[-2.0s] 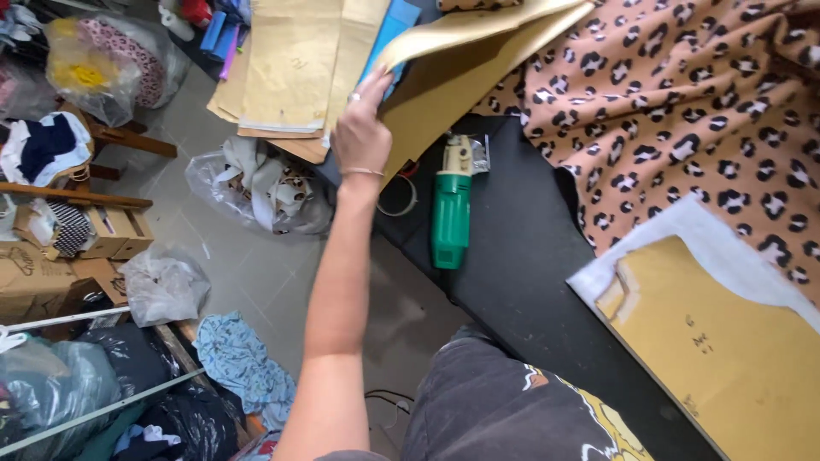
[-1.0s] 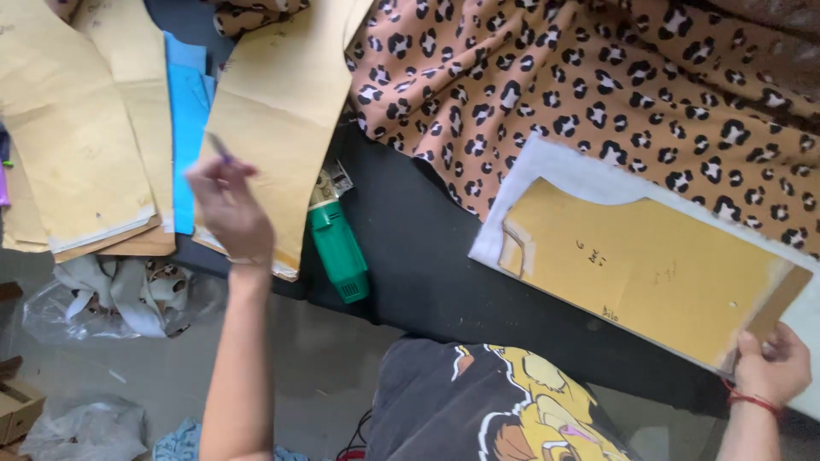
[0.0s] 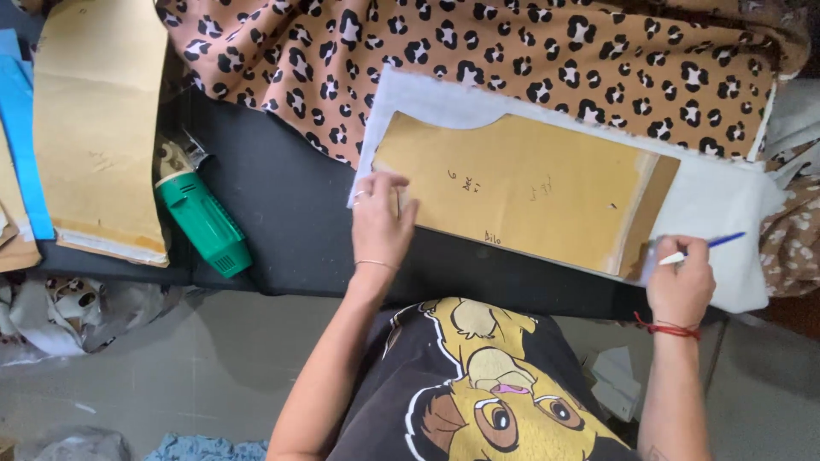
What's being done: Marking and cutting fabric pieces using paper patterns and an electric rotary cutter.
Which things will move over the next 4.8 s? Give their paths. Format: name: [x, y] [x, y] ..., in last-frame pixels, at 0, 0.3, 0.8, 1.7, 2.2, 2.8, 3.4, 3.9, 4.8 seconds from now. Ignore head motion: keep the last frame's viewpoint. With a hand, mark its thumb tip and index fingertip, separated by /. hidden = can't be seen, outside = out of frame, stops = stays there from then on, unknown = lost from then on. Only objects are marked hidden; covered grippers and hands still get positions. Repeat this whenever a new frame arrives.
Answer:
blue and white pen: [702, 247] [693, 259] [697, 267] [450, 133] [448, 152] [392, 158] [399, 121] [449, 105] [569, 126]
tan paper bodice pattern marked 6: [519, 195] [519, 193] [521, 198] [503, 184] stops
left hand: [411, 202]/[404, 185] [401, 210]/[396, 200] [401, 207]/[403, 196] [390, 208]/[379, 199] [376, 202]/[362, 192] [435, 211]/[435, 195] [435, 214]/[440, 190] [447, 238]/[446, 191] [541, 214]/[537, 168]
right hand: [671, 243]/[673, 244] [634, 255]/[655, 250] [636, 260]/[658, 253] [426, 124]/[422, 103] [420, 177]/[419, 142] [375, 183]/[374, 178] [375, 135]/[377, 132] [419, 104]/[421, 104] [545, 120]/[547, 117]

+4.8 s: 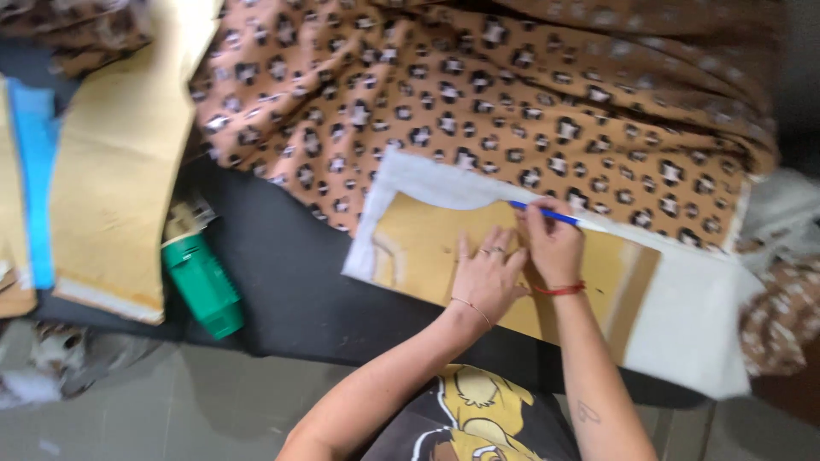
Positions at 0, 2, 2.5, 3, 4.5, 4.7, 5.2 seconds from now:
stack of tan paper sleeve patterns: [122, 160] [122, 160] [104, 132] [95, 136] [71, 145] stops
blue and white pen: [553, 215] hidden [417, 281] [371, 270] [591, 350] [651, 362] [699, 358]
pink and white measuring tape: hidden hidden hidden [54, 241] [386, 301] [401, 295] [467, 262]
left hand: [527, 294]/[523, 250] [213, 227]/[175, 222] outside [31, 232]/[31, 241] [250, 295]/[246, 304] [335, 299]/[331, 310] [455, 269]/[474, 263]
right hand: [531, 208]/[533, 205] [535, 216]/[535, 220] [393, 244]/[399, 233] [351, 252]/[355, 242] [546, 349]/[555, 339] [606, 350]/[620, 341] [679, 336]/[673, 338]

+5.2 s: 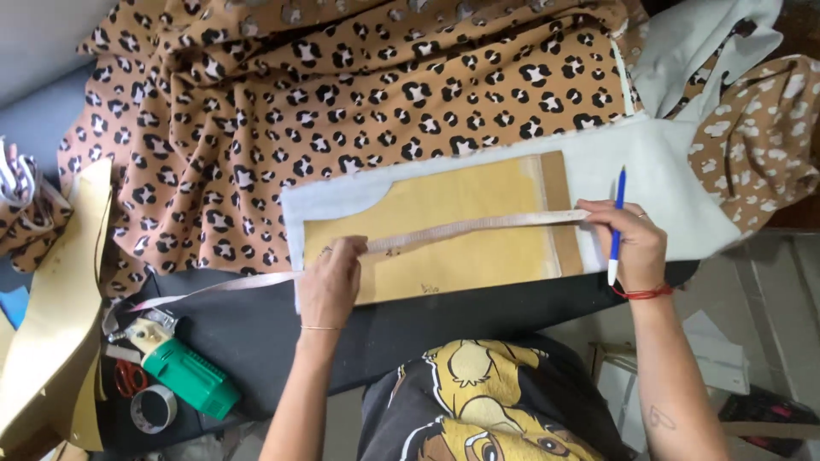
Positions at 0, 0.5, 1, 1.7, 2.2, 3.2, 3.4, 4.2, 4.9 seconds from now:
blue and white pen: [616, 227] [631, 216] [636, 215] [640, 238] [630, 252] [627, 261] [628, 261] [619, 186] [699, 275]
left hand: [351, 260]/[361, 246] [565, 217]/[555, 207] [563, 215]/[564, 209] [558, 219]/[582, 213] [559, 218]/[583, 213] [560, 268]/[539, 250] [588, 256]/[577, 219] [598, 262]/[583, 195] [566, 278]/[570, 227]
right hand: [592, 216]/[583, 221] [598, 211]/[600, 210] [601, 208]/[607, 212] [617, 217]/[621, 206] [611, 226]/[615, 224] [597, 244]/[610, 242] [602, 243]/[615, 241] [601, 168]/[606, 159] [653, 252]/[637, 249]

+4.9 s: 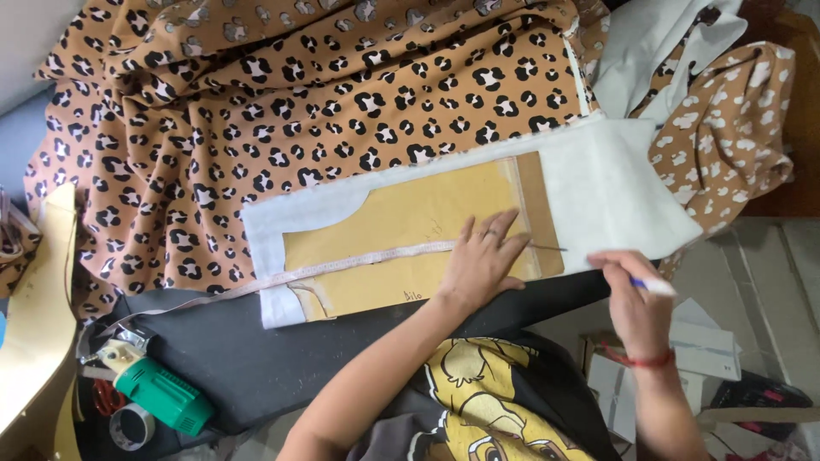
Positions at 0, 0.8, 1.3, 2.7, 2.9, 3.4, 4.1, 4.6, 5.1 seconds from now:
blue and white pen: [647, 284] [645, 413] outside outside outside outside outside outside [597, 269]
tan paper bodice pattern marked 6: [425, 238] [514, 352] outside outside outside outside outside outside [417, 319]
pink and white measuring tape: [327, 268] [149, 368] hidden [159, 372] stops
left hand: [523, 288]/[524, 236] [17, 389]/outside outside outside outside outside outside outside [273, 331]/[265, 306]
right hand: [603, 262]/[588, 258] [609, 405]/[622, 444] outside outside outside outside outside outside [568, 284]/[584, 261]

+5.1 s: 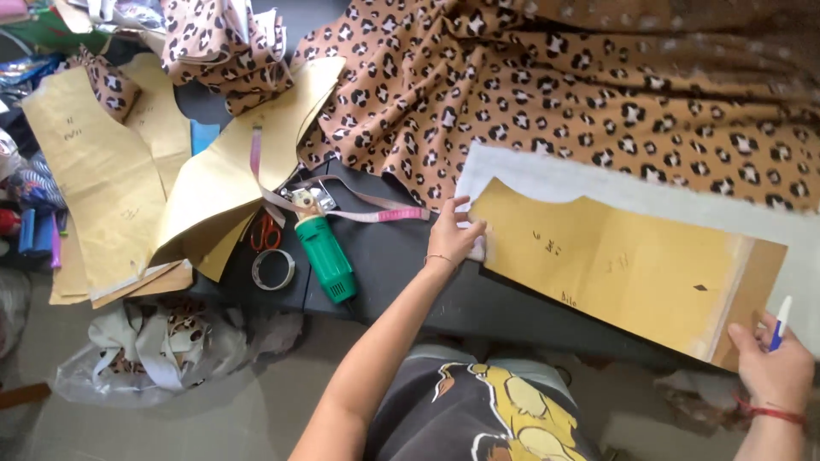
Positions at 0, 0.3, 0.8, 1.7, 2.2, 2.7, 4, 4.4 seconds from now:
blue and white pen: [779, 328] [771, 291] [768, 290] [521, 244] [682, 227] [425, 181] hidden hidden
tan paper bodice pattern marked 6: [625, 271] [606, 244] [599, 235] [591, 224] [586, 229] [421, 289] outside outside
left hand: [482, 222]/[472, 203] [469, 202]/[467, 202] [473, 196]/[467, 197] [476, 201]/[475, 196] [491, 215]/[492, 199] [307, 321]/[324, 307] outside outside
right hand: [736, 330]/[760, 317] [730, 301]/[747, 287] [743, 292]/[759, 277] [494, 241]/[493, 239] [658, 229]/[654, 241] [444, 192]/[442, 175] outside outside

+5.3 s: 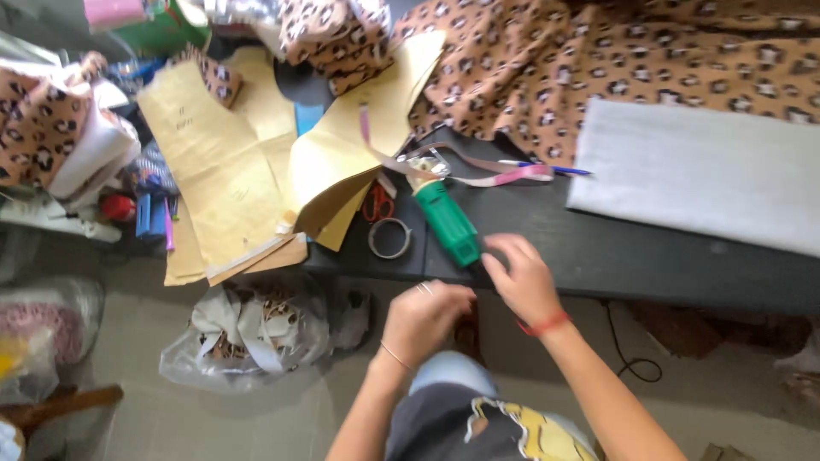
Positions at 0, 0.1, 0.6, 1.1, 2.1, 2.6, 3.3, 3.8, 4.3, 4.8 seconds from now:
pink and white measuring tape: [477, 177] [477, 177] [480, 175] [471, 156] [440, 173] stops
green electric rotary cutter: [445, 215] [436, 207] [466, 241] [754, 364] outside outside outside outside outside outside
left hand: [468, 302]/[473, 300] [427, 242]/[432, 236] [504, 171]/[507, 168] [468, 119]/[474, 85] outside outside outside outside outside outside
right hand: [490, 264]/[490, 246] [443, 239]/[458, 205] [460, 258]/[465, 224] [748, 373]/[753, 349] outside outside outside outside outside outside

